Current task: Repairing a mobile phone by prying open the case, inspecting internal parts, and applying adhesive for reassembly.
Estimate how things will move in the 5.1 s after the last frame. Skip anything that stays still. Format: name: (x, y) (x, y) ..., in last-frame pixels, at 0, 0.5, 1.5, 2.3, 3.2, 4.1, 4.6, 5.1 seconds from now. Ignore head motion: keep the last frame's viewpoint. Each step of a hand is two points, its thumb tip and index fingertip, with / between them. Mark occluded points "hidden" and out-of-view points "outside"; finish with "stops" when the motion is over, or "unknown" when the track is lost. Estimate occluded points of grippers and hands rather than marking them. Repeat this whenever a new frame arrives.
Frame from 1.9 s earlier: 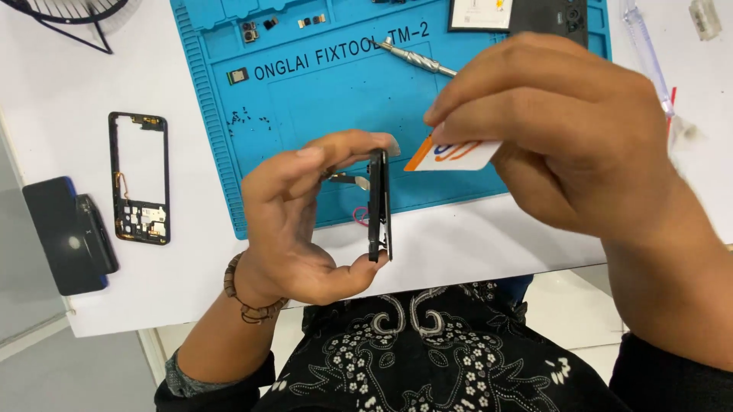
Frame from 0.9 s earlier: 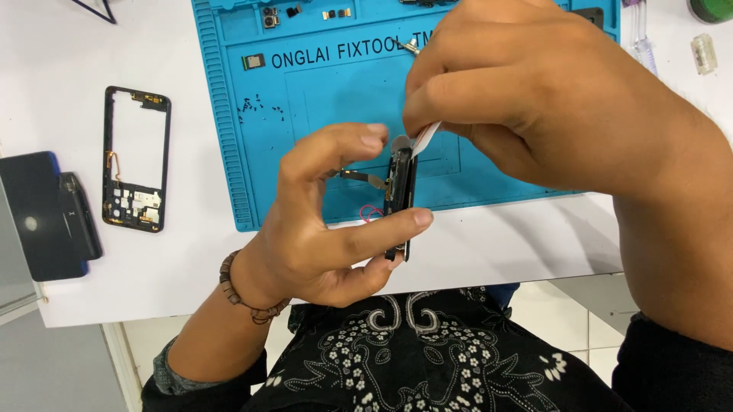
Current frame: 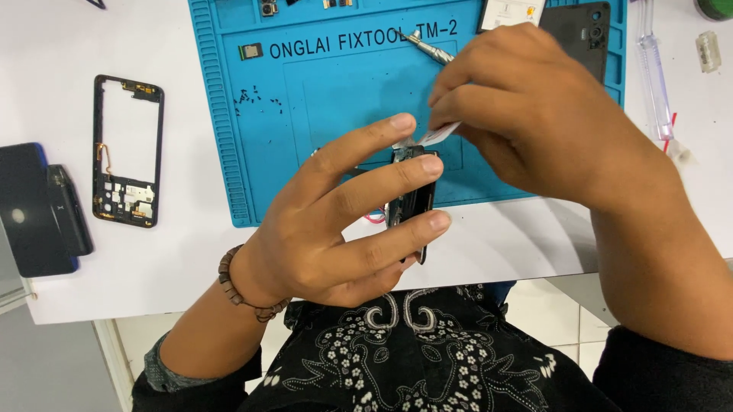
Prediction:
phone chassis with circuit board: (404, 203) (419, 206) (423, 206) (458, 214) (540, 151) (539, 147) (506, 163) (455, 177)
phone display panel with flex cable: (426, 206) (456, 204) (477, 214) (523, 210) hidden hidden (640, 169) (590, 186)
white and orange plastic card: (441, 133) (477, 144) stops
left hand: (403, 254)/(439, 220) (436, 240)/(469, 224) (412, 232)/(452, 219) (448, 254)/(467, 206) (406, 204)/(416, 208) (436, 242)/(426, 204) (438, 245)/(411, 190) (424, 258)/(409, 186)
right hand: (457, 103)/(441, 124) (455, 212)/(458, 131) (430, 230)/(442, 149) (449, 229)/(457, 131) (507, 225)/(497, 113) (503, 227)/(492, 113) (493, 246)/(484, 109) (493, 274)/(515, 105)

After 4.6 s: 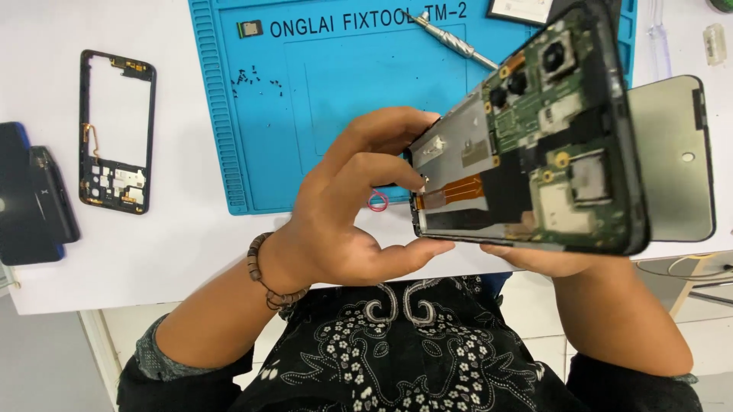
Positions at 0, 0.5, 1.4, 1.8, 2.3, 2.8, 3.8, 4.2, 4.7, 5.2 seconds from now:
phone chassis with circuit board: (521, 154) (467, 169) (402, 183) (419, 174) (398, 152) (383, 125) (345, 94) (364, 103) (391, 112) (368, 102)
phone display panel with flex cable: (664, 162) (618, 178) (591, 190) (581, 194) (603, 174) (616, 138) (461, 162) (454, 161) stops
left hand: (446, 240)/(420, 182) (432, 253)/(419, 178) (427, 263)/(411, 186) (430, 265)/(411, 187) (417, 260)/(403, 175) (403, 242)/(378, 158) (318, 203)/(342, 92) (281, 134)/(369, 80) (343, 146)/(390, 90) (313, 133)/(378, 89)
right hand: (505, 241)/(498, 98) (503, 270)/(533, 94) (487, 270)/(532, 102) (491, 269)/(526, 102) (514, 253)/(542, 91) (601, 198)/(610, 38) (476, 157)/(500, 187) (464, 156)/(484, 148) (407, 240)/(426, 188) (402, 247)/(394, 247)

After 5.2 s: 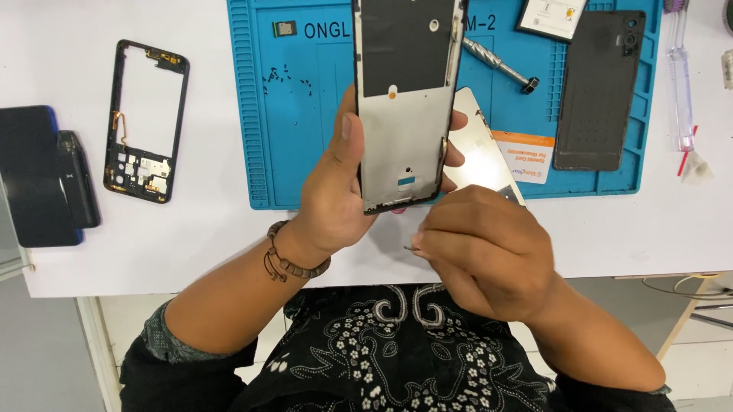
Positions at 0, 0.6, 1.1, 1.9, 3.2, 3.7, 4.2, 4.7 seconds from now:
phone chassis with circuit board: (404, 94) (424, 123) (443, 165) (400, 133) (446, 169) (441, 171) (405, 139) (400, 133)
left hand: (351, 120)/(412, 83) (383, 166)/(418, 90) (448, 237)/(468, 140) (408, 203)/(431, 83) (426, 187)/(472, 135) (420, 185)/(441, 101) (367, 134)/(450, 117) (363, 126)/(438, 106)
right hand: (426, 240)/(418, 239) (592, 314)/(591, 294) (480, 186)/(497, 168) (584, 217)/(581, 222) (484, 127)/(493, 122) (500, 128)/(498, 141) (579, 209)/(590, 211) (662, 283)/(643, 266)

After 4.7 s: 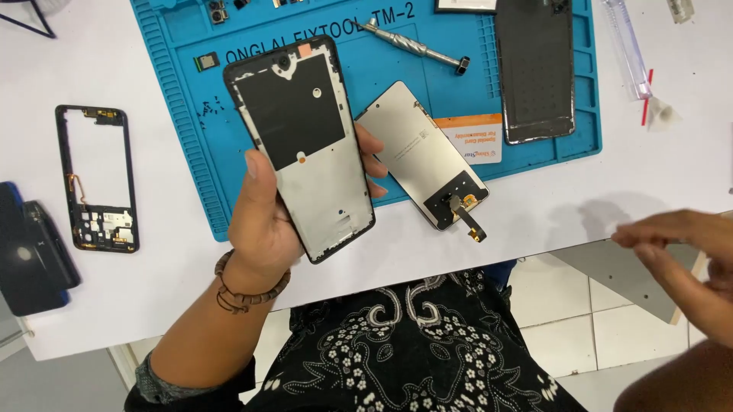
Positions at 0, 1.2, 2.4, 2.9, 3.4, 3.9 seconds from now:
phone chassis with circuit board: (307, 152) (355, 157) (332, 163) (288, 242) (301, 239) (359, 227)
phone display panel with flex cable: (419, 154) (419, 154) (419, 154) (413, 159) (480, 120) (558, 46)
left hand: (254, 157)/(349, 115) (326, 146)/(372, 110) (299, 186)/(319, 102) (273, 308)/(235, 123) (283, 293)/(248, 142) (345, 269)/(302, 150)
right hand: (640, 244)/(618, 230) (441, 103)/(432, 101) (670, 227)/(659, 212) (410, 227)/(443, 126) (477, 189)/(542, 66) (537, 110)/(626, 10)

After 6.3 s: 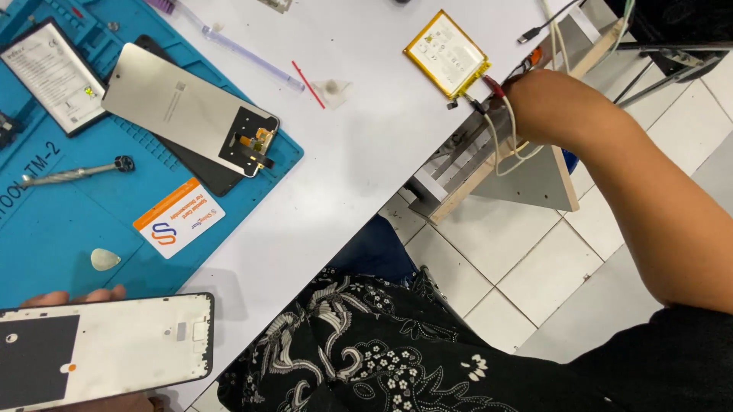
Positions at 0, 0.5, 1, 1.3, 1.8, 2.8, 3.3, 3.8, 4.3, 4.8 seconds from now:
phone chassis with circuit board: hidden hidden (74, 355) (50, 375) (87, 365) (154, 351) (132, 340) (127, 343) (139, 345) (134, 351)
wooden desk drawer: (504, 143) (507, 156) (507, 156) (507, 156) (507, 156) (488, 145) (540, 170) stops
right hand: (531, 122)/(531, 130) (510, 118)/(525, 120) (504, 126)/(512, 115) (514, 137)/(505, 137) (493, 133)/(487, 141) (454, 223)/(465, 204) (535, 224)/(519, 216) (507, 102)/(494, 106) (521, 109)/(522, 110) (677, 222)/(672, 205)

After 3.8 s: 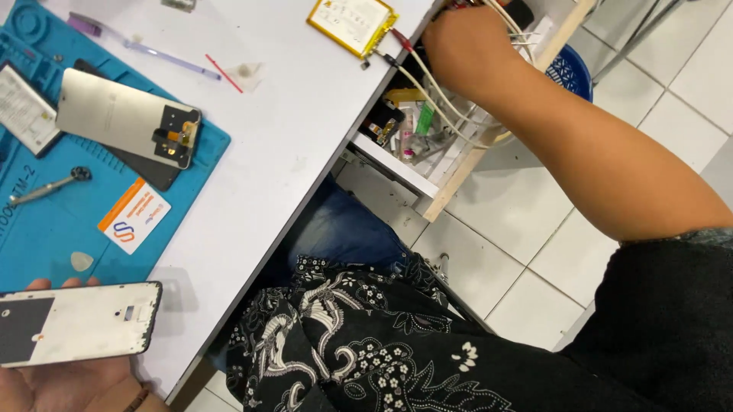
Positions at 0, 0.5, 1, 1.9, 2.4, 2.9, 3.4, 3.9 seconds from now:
phone chassis with circuit board: (60, 324) (70, 326) (54, 328) (56, 332) (66, 330) outside outside outside
yellow T-7000 glue tube: hidden hidden (621, 150) (380, 220) (259, 145) (227, 117) (141, 135) (141, 135)
left hand: (10, 357)/(42, 281) (12, 367)/(29, 295) outside/(13, 294) outside (1, 381)/outside outside outside outside
right hand: (460, 52)/(447, 60) (466, 53)/(464, 52) (652, 132)/(642, 111) (384, 201)/(393, 194) (238, 153)/(278, 139) (214, 87)/(220, 58) (91, 308)/(84, 300) (102, 308)/(86, 297)

